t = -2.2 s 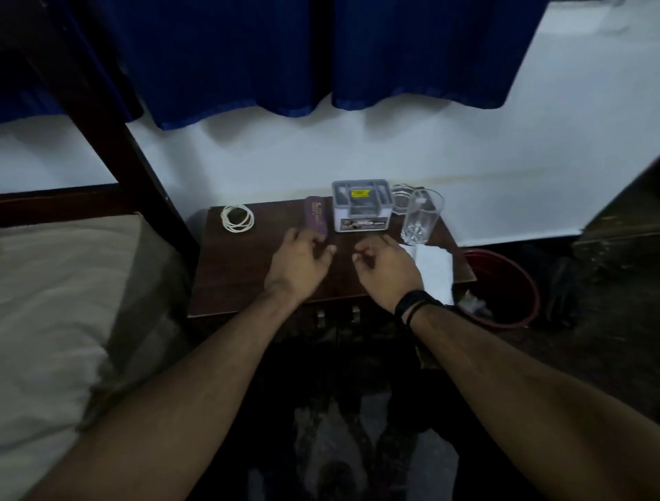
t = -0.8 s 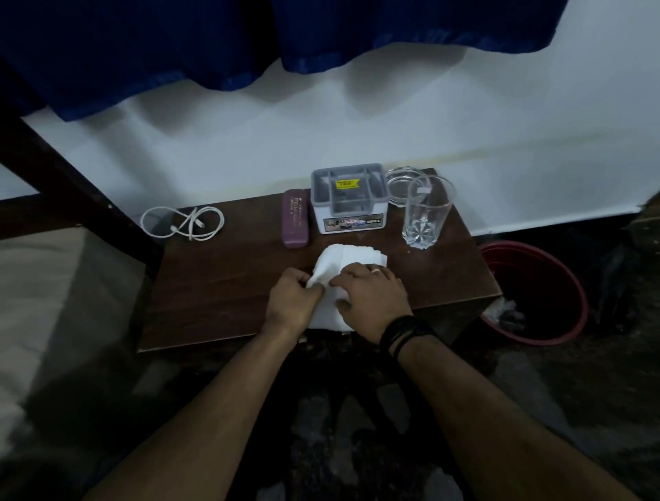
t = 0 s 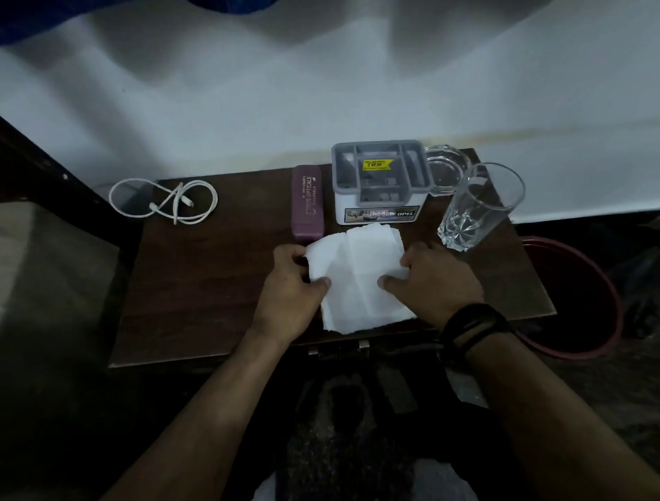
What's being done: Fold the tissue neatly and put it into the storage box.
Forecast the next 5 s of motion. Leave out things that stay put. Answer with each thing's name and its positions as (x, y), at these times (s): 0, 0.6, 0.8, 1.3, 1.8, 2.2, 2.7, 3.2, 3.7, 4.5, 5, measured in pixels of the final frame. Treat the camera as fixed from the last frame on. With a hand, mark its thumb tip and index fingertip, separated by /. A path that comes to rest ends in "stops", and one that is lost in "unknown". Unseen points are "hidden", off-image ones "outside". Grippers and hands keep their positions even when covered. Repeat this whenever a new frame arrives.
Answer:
white paper tissue: (359, 280) (368, 279) (369, 277) (368, 261) (353, 261) (348, 225) (347, 241) (347, 224) (344, 247) (349, 239) (348, 230)
left hand: (325, 278)/(305, 250) (333, 278)/(312, 249) (338, 278)/(314, 243) (340, 250)/(332, 265) (331, 254)/(323, 220) (312, 219)/(319, 200) (327, 243)/(333, 229) (323, 234)/(323, 212) (320, 234)/(325, 224) (329, 250)/(329, 227) (328, 242)/(330, 222)
right hand: (379, 279)/(405, 267) (394, 286)/(411, 289) (404, 267)/(412, 270) (322, 320)/(346, 314) (378, 258)/(403, 212) (382, 233)/(377, 220) (367, 245)/(363, 232) (376, 240)/(371, 213) (374, 248)/(371, 239) (368, 247)/(367, 230) (372, 242)/(368, 214)

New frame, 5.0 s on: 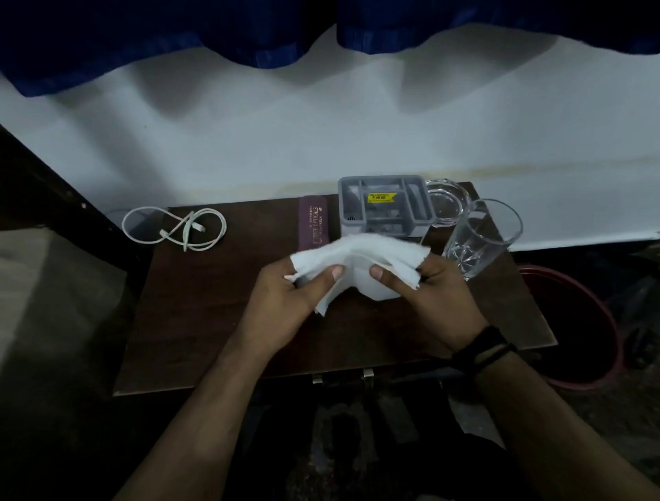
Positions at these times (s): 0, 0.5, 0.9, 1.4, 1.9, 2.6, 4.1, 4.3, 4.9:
white paper tissue: (357, 263) (360, 278) (360, 279) (358, 269) (364, 290) (345, 288) (346, 266) (353, 267) (344, 283)
left hand: (336, 273)/(338, 254) (335, 277)/(337, 257) (342, 282)/(341, 256) (339, 271)/(344, 258) (346, 273)/(352, 274) (328, 276)/(343, 280) (348, 270)/(349, 251) (352, 274)/(342, 252) (342, 274)/(343, 266)
right hand: (379, 273)/(374, 246) (378, 280)/(374, 254) (374, 281)/(372, 255) (377, 269)/(374, 251) (373, 269)/(375, 262) (358, 262)/(353, 265) (349, 276)/(343, 252) (354, 272)/(347, 249) (350, 277)/(345, 268)

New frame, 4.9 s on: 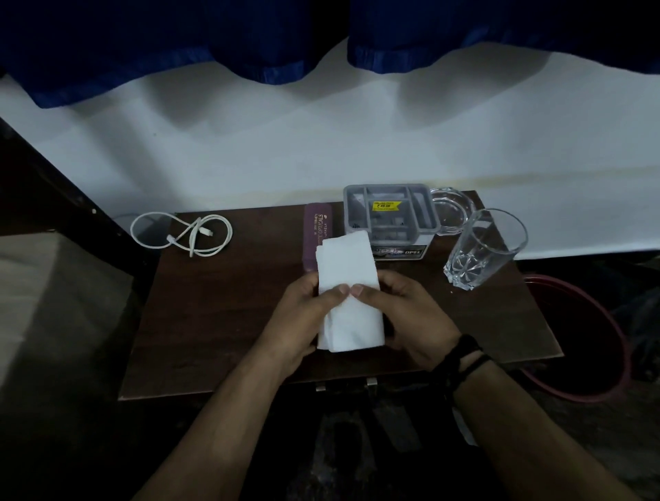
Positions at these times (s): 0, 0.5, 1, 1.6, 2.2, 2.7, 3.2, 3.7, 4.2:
white paper tissue: (349, 291) (349, 287) (349, 299) (351, 291) (352, 293) (352, 275) (373, 266) (388, 193) (390, 177)
left hand: (346, 282)/(348, 273) (347, 280)/(348, 266) (330, 289)/(349, 267) (350, 278)/(351, 272) (353, 287)/(353, 273) (343, 282)/(328, 245) (371, 255)/(374, 246) (381, 182)/(388, 181) (384, 166)/(391, 164)
right hand: (355, 285)/(350, 276) (361, 285)/(351, 280) (370, 297)/(366, 292) (376, 256)/(360, 265) (363, 281)/(355, 274) (370, 271)/(365, 268) (375, 263)/(375, 247) (404, 237)/(409, 221) (406, 243)/(403, 235)

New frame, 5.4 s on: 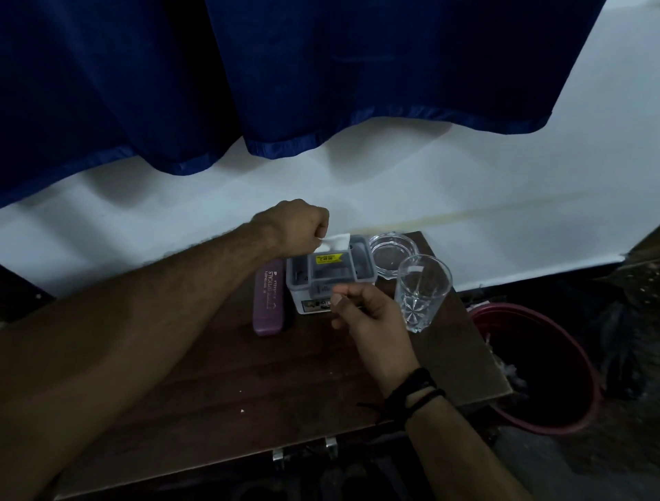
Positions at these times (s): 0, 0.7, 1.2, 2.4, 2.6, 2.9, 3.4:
clear drinking glass: (421, 292) (421, 292) (421, 292) (423, 288) (428, 287) (426, 251) (396, 236)
left hand: (314, 240)/(318, 236) (326, 241)/(328, 236) (366, 300)/(365, 288) (409, 311)/(410, 290) (408, 303)/(406, 281) (389, 273)/(385, 249) (368, 267)/(364, 246)
right hand: (337, 297)/(334, 292) (340, 297)/(337, 291) (395, 325)/(388, 310) (405, 302)/(446, 258) (408, 293)/(441, 264) (403, 256)/(449, 225) (374, 238)/(415, 211)

